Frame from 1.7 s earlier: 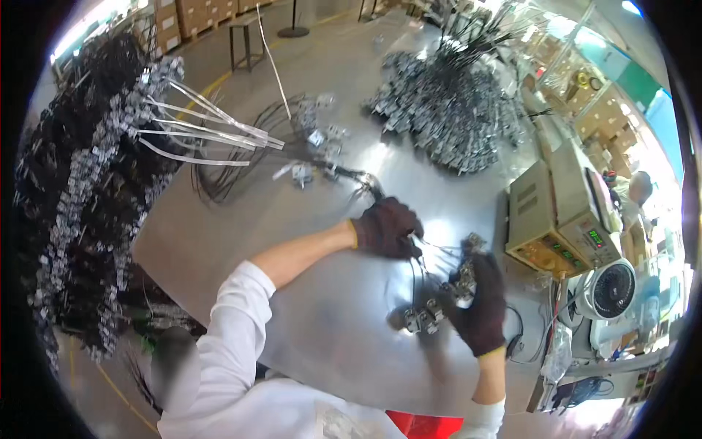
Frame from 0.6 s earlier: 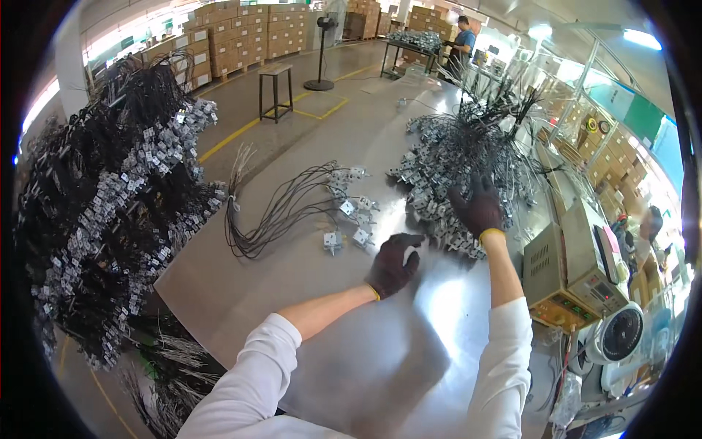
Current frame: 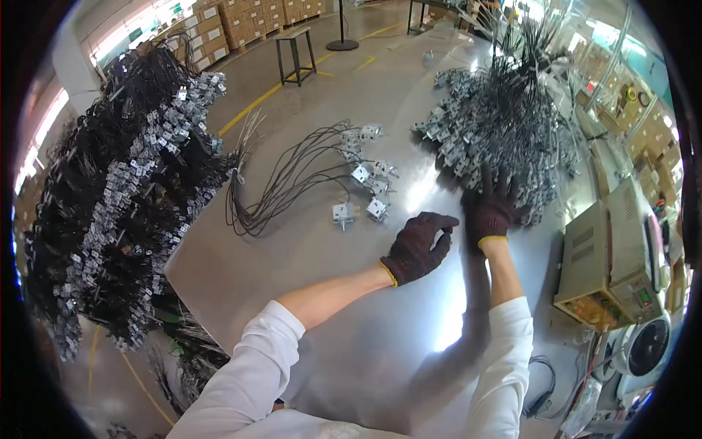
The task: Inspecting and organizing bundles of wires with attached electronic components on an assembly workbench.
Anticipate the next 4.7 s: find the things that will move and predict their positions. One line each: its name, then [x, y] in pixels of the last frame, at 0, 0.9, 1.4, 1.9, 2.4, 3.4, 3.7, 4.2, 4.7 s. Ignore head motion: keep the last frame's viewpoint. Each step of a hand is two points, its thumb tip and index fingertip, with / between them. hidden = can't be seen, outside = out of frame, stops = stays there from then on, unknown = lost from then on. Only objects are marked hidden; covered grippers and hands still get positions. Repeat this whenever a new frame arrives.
black wire bundle with metal components: [294, 176] [294, 176] [294, 176] [294, 176] [290, 196] [325, 302] [318, 325] [335, 303] [407, 333]
left hand: [446, 238]/[454, 222] [441, 252]/[452, 231] [439, 305]/[457, 296] [242, 189]/[231, 182] [244, 219]/[244, 209] [273, 313]/[285, 315] [275, 314]/[285, 318] [263, 326]/[273, 328] [349, 283]/[360, 278]
right hand: [467, 193]/[486, 164] [464, 215]/[476, 186] [443, 260]/[447, 242] [449, 279]/[450, 271] [438, 291]/[440, 282] [398, 330]/[402, 327] [327, 312]/[323, 276] [293, 327]/[314, 302] [363, 351]/[378, 337]

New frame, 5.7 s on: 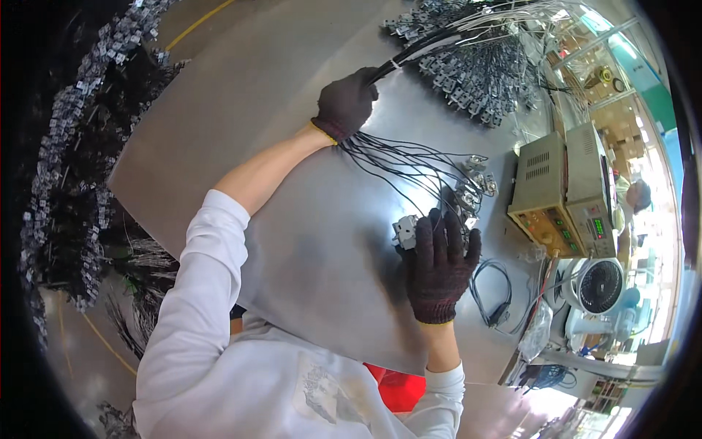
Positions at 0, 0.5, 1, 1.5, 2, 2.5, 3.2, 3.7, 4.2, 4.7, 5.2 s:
black wire bundle with metal components: [395, 159] [389, 164] [385, 167] [391, 164] [382, 159] [382, 165] [377, 165] [368, 173] [364, 174] [367, 177] [374, 184]
left hand: [365, 86]/[379, 73] [372, 87]/[381, 75] [362, 84]/[375, 72] [358, 85]/[366, 74] [355, 85]/[364, 73] [359, 82]/[366, 73] [358, 83]/[363, 73] [362, 81]/[361, 75] [360, 86]/[365, 75] [364, 80]/[368, 71] [366, 79]/[370, 63]
right hand: [414, 246]/[420, 219] [378, 309]/[376, 276] [446, 306]/[454, 283] [440, 278]/[440, 261] [433, 265]/[427, 265] [440, 269]/[444, 262] [433, 260]/[464, 242] [417, 301]/[431, 277] [385, 294]/[394, 257] [413, 298]/[409, 284] [448, 237]/[461, 224]

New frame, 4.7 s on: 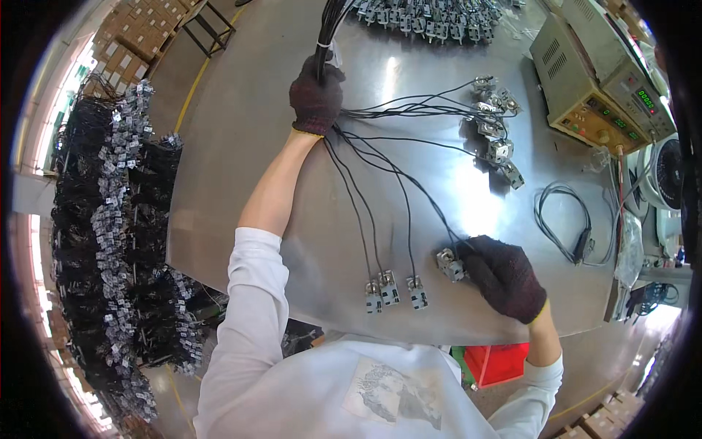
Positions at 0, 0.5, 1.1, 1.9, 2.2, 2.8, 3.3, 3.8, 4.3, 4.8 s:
black wire bundle with metal components: [384, 156] [396, 159] [394, 165] [389, 160] [380, 159] [396, 159] [399, 153] [389, 162] [390, 163] [381, 174]
left hand: [330, 69]/[329, 60] [334, 67]/[328, 51] [336, 67]/[332, 50] [335, 66]/[332, 57] [333, 65]/[333, 54] [342, 66]/[336, 50] [346, 67]/[342, 52] [345, 67]/[339, 50] [345, 69]/[340, 53] [344, 79]/[342, 61]
right hand: [472, 268]/[464, 252] [493, 183]/[500, 162] [522, 174]/[529, 139] [450, 221]/[461, 177] [478, 226]/[485, 195] [510, 248]/[497, 187] [539, 138]/[540, 113] [506, 208]/[501, 193] [496, 235]/[489, 219] [470, 182]/[485, 156]

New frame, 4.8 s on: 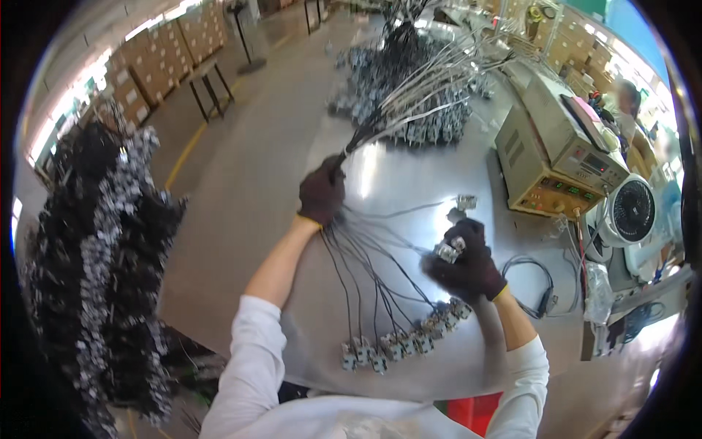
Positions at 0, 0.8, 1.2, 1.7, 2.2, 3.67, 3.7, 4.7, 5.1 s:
black wire bundle with metal components: [367, 258] [368, 258] [361, 263] [365, 258] [366, 268] [374, 251] [375, 250] [361, 236] [371, 238]
left hand: [339, 173]/[338, 157] [331, 170]/[330, 154] [330, 173]/[330, 156] [331, 170]/[330, 153] [331, 171]/[334, 152] [410, 292]/[432, 285] [412, 290]/[433, 283] [410, 277]/[426, 261] [416, 277]/[428, 263]
right hand: [441, 262]/[453, 241] [461, 316]/[453, 305] [461, 212]/[470, 173] [483, 267]/[487, 257] [462, 283]/[457, 267] [447, 294]/[447, 273] [449, 293]/[449, 272] [547, 296]/[558, 298] [549, 282]/[543, 272]

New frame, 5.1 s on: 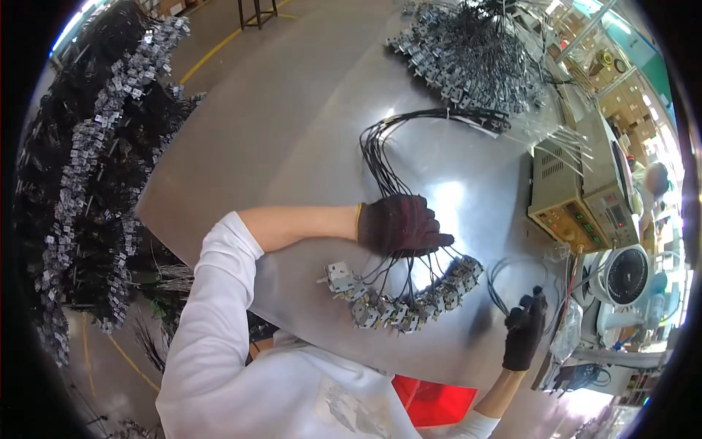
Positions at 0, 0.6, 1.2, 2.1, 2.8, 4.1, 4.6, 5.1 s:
black wire bundle with metal components: [395, 192] [397, 205] [393, 226] [395, 231] [395, 230] [397, 236] [411, 189] [403, 178]
test probe with gray cable: [529, 311] [511, 282] [494, 260] [488, 281] [476, 305] [455, 313] [483, 297] [491, 300]
left hand: [427, 248]/[444, 238] [419, 231]/[441, 226] [415, 228]/[440, 224] [419, 225]/[439, 222] [415, 222]/[444, 223] [419, 222]/[440, 222] [430, 212]/[454, 207] [412, 241]/[438, 233]
right hand: [540, 302]/[536, 290] [509, 284]/[507, 265] [486, 257]/[488, 241] [485, 276]/[492, 256] [491, 306]/[492, 284] [460, 315]/[464, 294] [500, 306]/[498, 275] [508, 303]/[505, 275]

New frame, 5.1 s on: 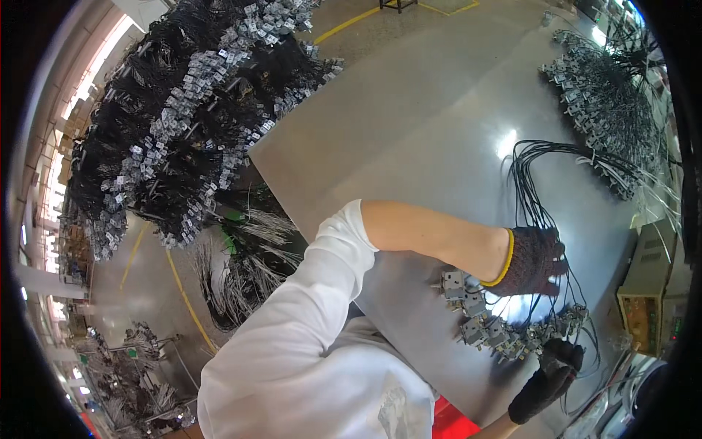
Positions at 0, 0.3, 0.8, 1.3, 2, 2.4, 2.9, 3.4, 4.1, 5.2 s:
black wire bundle with metal components: [537, 219] [537, 251] [548, 251] [545, 245] [541, 243] stops
test probe with gray cable: [559, 363] [552, 358] [569, 362] [577, 350] [569, 350] [565, 357] [561, 355] [555, 346] [543, 356] [537, 358]
left hand: [524, 283]/[547, 283] [466, 347]/[484, 365] [473, 323]/[532, 324] [495, 332]/[543, 314] [492, 328]/[542, 309] [496, 324]/[543, 310] [498, 323]/[543, 313] [498, 324]/[540, 312] [492, 324]/[545, 314] [491, 325]/[545, 315]
right hand: [569, 371]/[576, 344] [563, 367]/[571, 341] [569, 361]/[579, 340] [575, 348]/[585, 332] [567, 344]/[576, 330] [571, 356]/[574, 338] [565, 352]/[575, 335] [555, 343]/[567, 326] [544, 352]/[555, 336] [536, 356]/[545, 338]

